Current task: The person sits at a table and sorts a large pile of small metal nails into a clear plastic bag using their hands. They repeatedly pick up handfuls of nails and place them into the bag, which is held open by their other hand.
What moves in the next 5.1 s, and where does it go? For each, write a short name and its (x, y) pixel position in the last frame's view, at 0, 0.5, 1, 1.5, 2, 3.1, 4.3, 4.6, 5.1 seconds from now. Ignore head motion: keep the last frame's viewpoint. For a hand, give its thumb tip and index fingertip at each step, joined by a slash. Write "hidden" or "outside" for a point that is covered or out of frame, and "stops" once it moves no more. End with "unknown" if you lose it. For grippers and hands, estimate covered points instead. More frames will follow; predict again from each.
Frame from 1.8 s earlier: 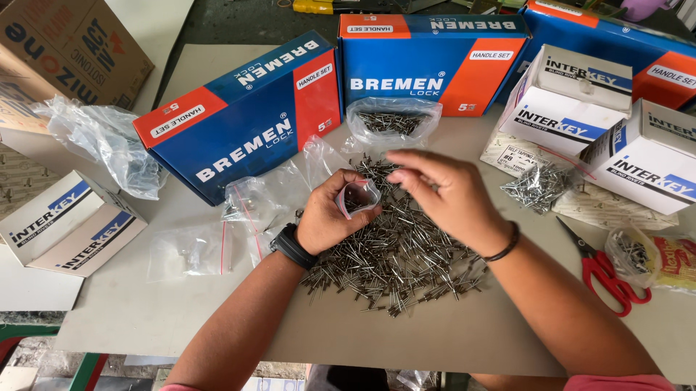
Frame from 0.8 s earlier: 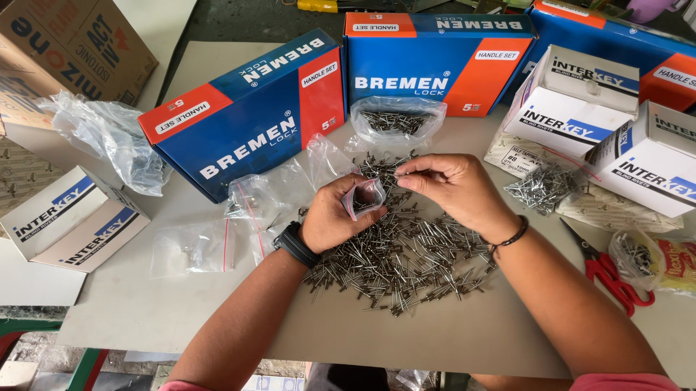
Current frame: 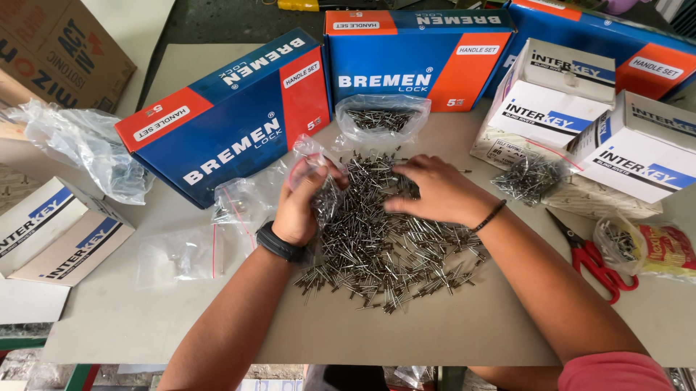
small clear zip bag of nails: (321, 187) (346, 194) (343, 195) (347, 194) (349, 195) (351, 196) (349, 199) (350, 198) (354, 202)
left hand: (327, 169)/(333, 165) (367, 203)/(354, 181) (368, 206)/(356, 184) (368, 205)/(355, 184) (370, 207)/(357, 187) (370, 208)/(358, 187) (370, 212)/(358, 188) (370, 209)/(358, 186) (371, 214)/(362, 192)
right hand: (383, 201)/(394, 170) (407, 198)/(404, 201) (355, 189)/(362, 181) (410, 234)/(412, 182) (401, 196)/(396, 189) (380, 224)/(380, 201) (386, 178)/(377, 165) (391, 218)/(391, 182) (401, 195)/(397, 190)

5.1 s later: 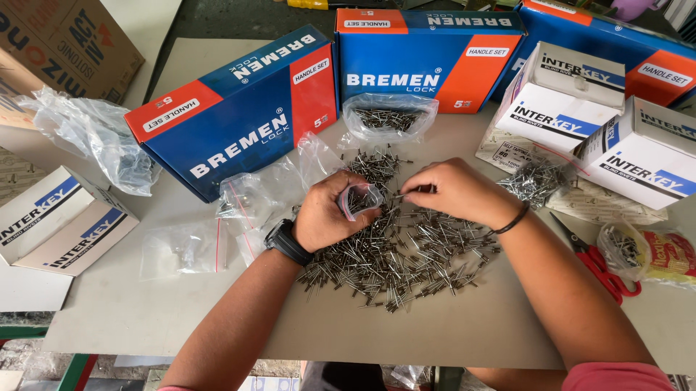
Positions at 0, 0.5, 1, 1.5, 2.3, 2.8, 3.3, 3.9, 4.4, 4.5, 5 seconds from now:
right hand: (407, 195)/(403, 190) (362, 209)/(349, 190) (509, 256)/(509, 230) (475, 254)/(467, 225) (410, 209)/(406, 197) (412, 199)/(401, 183) (420, 245)/(426, 208) (408, 210)/(403, 208) (384, 173)/(375, 164) (397, 200)/(392, 172) (401, 196)/(402, 197)

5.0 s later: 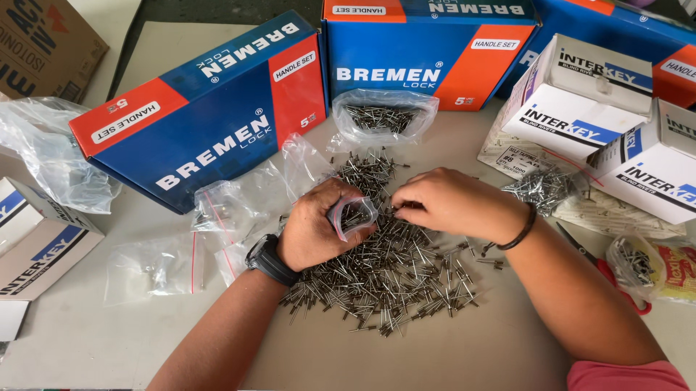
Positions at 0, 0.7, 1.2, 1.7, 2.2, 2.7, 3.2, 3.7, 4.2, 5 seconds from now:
small clear zip bag of nails: (352, 216) (348, 210) (332, 194) (345, 207) (342, 205) (333, 196) (345, 210) (348, 214) (347, 206) (349, 217)
left hand: (373, 227)/(363, 201) (368, 223)/(360, 199) (359, 211)/(343, 183) (366, 223)/(355, 193) (365, 219)/(355, 193) (364, 216)/(346, 186) (362, 221)/(353, 195) (364, 227)/(357, 198) (360, 220)/(351, 192) (369, 234)/(353, 198)
right hand: (398, 211)/(398, 211) (402, 200)/(403, 166) (384, 233)/(408, 233) (406, 217)/(394, 201) (391, 186)/(378, 163) (379, 232)/(394, 235) (378, 233)/(390, 231) (379, 216)/(368, 206) (388, 228)/(382, 189) (403, 207)/(390, 205)

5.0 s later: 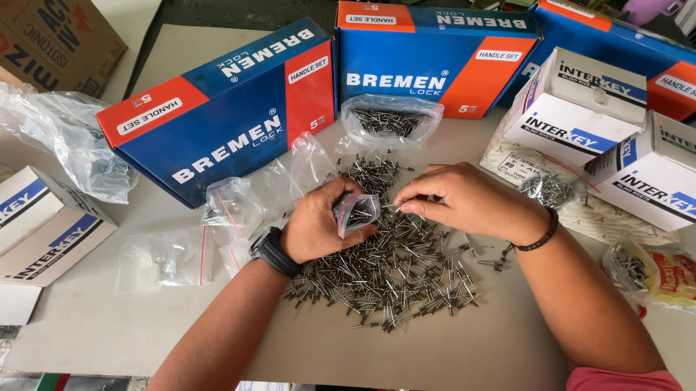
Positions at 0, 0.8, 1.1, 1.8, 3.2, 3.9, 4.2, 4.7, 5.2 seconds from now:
small clear zip bag of nails: (357, 214) (334, 192) (350, 200) (346, 204) (382, 234) (387, 242) (386, 248) (387, 254) (389, 255)
left hand: (375, 231)/(360, 196) (358, 202)/(344, 179) (370, 218)/(357, 187) (369, 219)/(357, 188) (397, 238)/(388, 221) (386, 228)/(384, 230) (395, 241)/(391, 230) (395, 243)/(394, 244) (395, 244)/(392, 246)
right hand: (409, 204)/(396, 203) (390, 238)/(385, 227) (401, 209)/(390, 205) (365, 205)/(350, 188) (417, 219)/(409, 209) (410, 227)/(405, 218) (408, 230)/(403, 225) (407, 237)/(404, 236) (405, 242)/(401, 240)

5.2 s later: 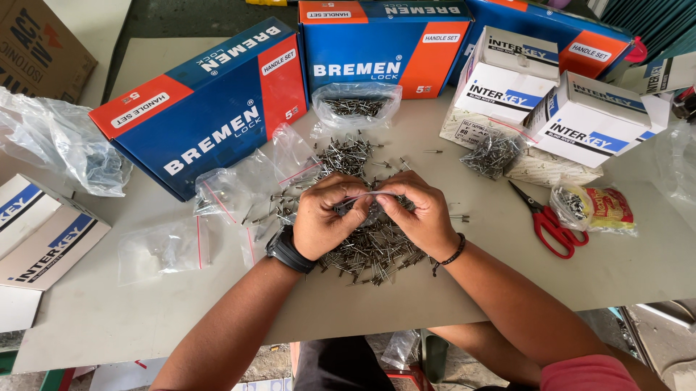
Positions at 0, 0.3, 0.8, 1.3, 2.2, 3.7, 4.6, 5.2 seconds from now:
left hand: (372, 196)/(370, 198) (372, 193)/(373, 194) (365, 190)/(367, 188) (367, 188)/(368, 187) (368, 190)/(370, 187) (374, 192)/(373, 184) (363, 181)/(363, 181) (354, 180)/(354, 180)
right hand: (381, 195)/(377, 195) (384, 195)/(380, 193) (394, 183)/(392, 179) (385, 188)/(382, 181) (383, 192)/(382, 186) (382, 190)/(383, 182) (392, 180)/(389, 175) (390, 183)/(385, 176)

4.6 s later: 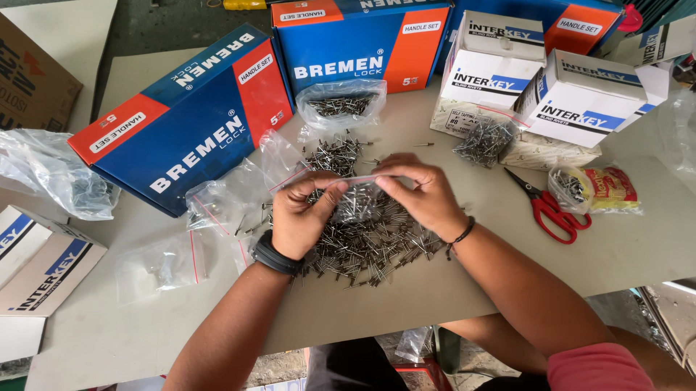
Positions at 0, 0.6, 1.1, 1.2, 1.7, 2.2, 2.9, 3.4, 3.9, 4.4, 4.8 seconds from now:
small clear zip bag of nails: (356, 200) (355, 197) (359, 204) (360, 203) (356, 208) (393, 228) (442, 182) (477, 145) (488, 141) stops
empty clear zip bag: (247, 245) (247, 245) (247, 245) (247, 245) (247, 245) (247, 245) (247, 245) (247, 245) (247, 245) (264, 278) (315, 252)
pile of small metal nails: (363, 239) (363, 239) (363, 239) (363, 239) (363, 239) (363, 239) (363, 239) (363, 239) (363, 239) (324, 213) (357, 204)
left hand: (346, 184)/(346, 184) (339, 183)/(338, 183) (362, 198)/(356, 195) (362, 197)/(358, 196) (365, 201)/(361, 202) (385, 224)/(390, 224) (401, 154)/(410, 153) (260, 242)/(255, 223) (261, 275)/(229, 280) (226, 277)/(224, 283) (311, 219)/(335, 172)
right hand: (377, 181)/(373, 176) (376, 182)/(371, 176) (369, 194)/(368, 189) (370, 196)/(369, 190) (370, 200)/(366, 193) (431, 215)/(422, 215) (486, 170)/(484, 175) (482, 123)/(479, 119) (412, 286)/(403, 256) (344, 248)/(338, 236) (363, 205)/(344, 182)

